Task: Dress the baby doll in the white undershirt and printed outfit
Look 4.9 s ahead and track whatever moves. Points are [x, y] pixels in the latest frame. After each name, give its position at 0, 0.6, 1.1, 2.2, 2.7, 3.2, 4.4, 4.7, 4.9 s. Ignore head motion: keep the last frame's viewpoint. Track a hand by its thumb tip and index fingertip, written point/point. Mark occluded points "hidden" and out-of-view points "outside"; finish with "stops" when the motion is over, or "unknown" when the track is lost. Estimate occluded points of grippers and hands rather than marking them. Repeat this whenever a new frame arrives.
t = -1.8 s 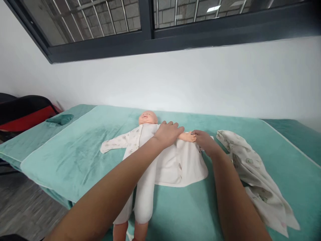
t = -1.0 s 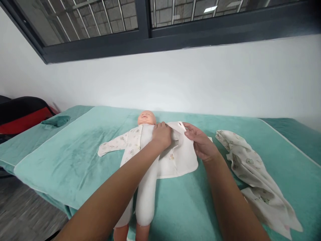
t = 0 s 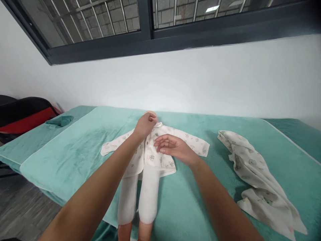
baby doll: [145, 157] [145, 157] [145, 157] [145, 157] [138, 168] [130, 170] [142, 150] [139, 153] [131, 161]
printed white baby shirt: [152, 149] [150, 147] [150, 147] [150, 147] [150, 149] [151, 135] stops
printed white baby pants: [259, 177] [259, 177] [259, 177] [259, 177] [259, 177] [259, 177] [267, 174] [237, 184] [202, 196]
left hand: [157, 122]/[157, 119] [150, 124]/[153, 124] [149, 126]/[150, 126] [145, 126]/[146, 124] [140, 141]/[141, 136] [127, 163]/[134, 152] [136, 142]/[140, 138] [134, 153]/[139, 146] [133, 164]/[133, 150]
right hand: [159, 152]/[155, 143] [153, 156]/[163, 160] [155, 152]/[166, 159] [158, 147]/[166, 156] [165, 193]/[164, 192] unknown

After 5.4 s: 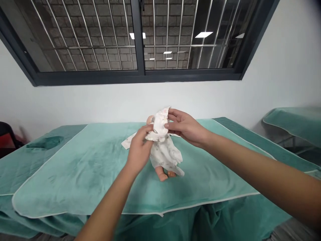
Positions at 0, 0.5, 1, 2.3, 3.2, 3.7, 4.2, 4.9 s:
baby doll: [157, 144] [157, 144] [157, 144] [157, 144] [157, 144] [157, 144] [157, 144] [163, 137]
printed white baby pants: [164, 144] [155, 155] [168, 178] [166, 190] [172, 200] [171, 187] [176, 175] [172, 165]
left hand: [155, 136]/[157, 130] [143, 124]/[150, 122] [164, 145]/[161, 144] [168, 166]/[168, 156] [172, 186]/[176, 183] [175, 165]/[177, 164] [185, 162]/[183, 160] [171, 147]/[171, 146]
right hand: [164, 123]/[161, 113] [160, 144]/[162, 140] [162, 130]/[164, 137] unknown

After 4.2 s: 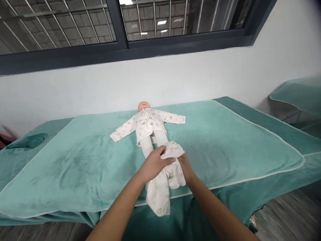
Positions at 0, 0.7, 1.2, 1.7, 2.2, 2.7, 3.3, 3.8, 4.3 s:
printed white baby pants: [164, 175] [161, 162] [160, 152] [152, 153] [149, 149] [152, 144] [148, 148] [153, 147] [154, 168]
left hand: [176, 158]/[174, 154] [161, 140]/[162, 138] [158, 131]/[159, 129] [148, 134]/[145, 141] [149, 126]/[148, 130] [148, 125]/[147, 128] [144, 131]/[144, 131] [151, 143]/[151, 141] [148, 169]/[147, 165]
right hand: [170, 153]/[166, 152] [167, 140]/[165, 138] unknown

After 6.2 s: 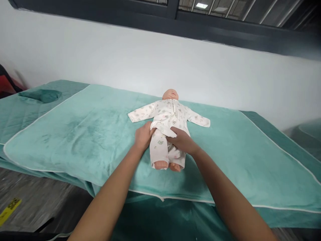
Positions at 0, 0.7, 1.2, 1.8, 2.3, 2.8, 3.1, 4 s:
printed white baby pants: [166, 145] [169, 147] [171, 152] [171, 152] [169, 151] [169, 150] [169, 146] [171, 137]
left hand: [156, 127]/[153, 127] [156, 124]/[155, 125] [168, 127]/[169, 125] [148, 129]/[147, 129] [154, 141]/[155, 137] [155, 138]/[152, 139] [155, 133]/[150, 136] [159, 116]/[157, 117]
right hand: [166, 137]/[169, 138] [179, 132]/[175, 127] [173, 125]/[172, 124] [198, 133]/[198, 132] [184, 147]/[183, 146] [183, 147]/[186, 147] [184, 134]/[186, 136] [182, 113]/[183, 116]

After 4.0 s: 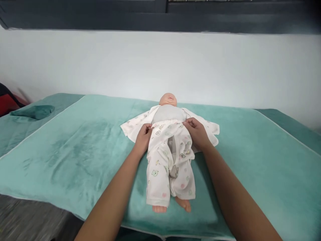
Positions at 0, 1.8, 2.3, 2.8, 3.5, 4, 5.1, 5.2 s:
baby doll: [169, 136] [170, 132] [170, 128] [169, 129] [170, 128] [171, 129] [168, 131] [168, 131]
printed white baby pants: [169, 158] [171, 151] [171, 149] [170, 149] [171, 146] [172, 150] [168, 151] [168, 151]
left hand: [155, 128]/[153, 129] [157, 123]/[160, 123] [155, 120]/[156, 120] [155, 120]/[155, 120] [156, 119]/[157, 121] [155, 120]/[156, 123] [152, 121]/[153, 121] [151, 120]/[153, 120]

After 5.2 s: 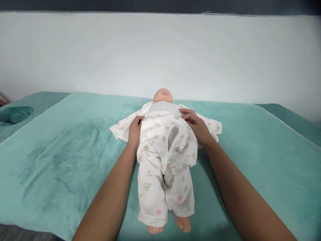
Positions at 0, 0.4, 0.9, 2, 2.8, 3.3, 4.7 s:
left hand: [145, 122]/[148, 122] [149, 119]/[148, 122] [145, 118]/[143, 122] [148, 115]/[149, 113] [147, 108]/[146, 112] [148, 109]/[150, 109] [157, 102]/[155, 104]
right hand: [181, 121]/[183, 123] [176, 111]/[180, 115] [168, 110]/[169, 110] [171, 106]/[171, 108] [174, 107]/[179, 111] [173, 107]/[174, 109] [176, 116]/[175, 117]

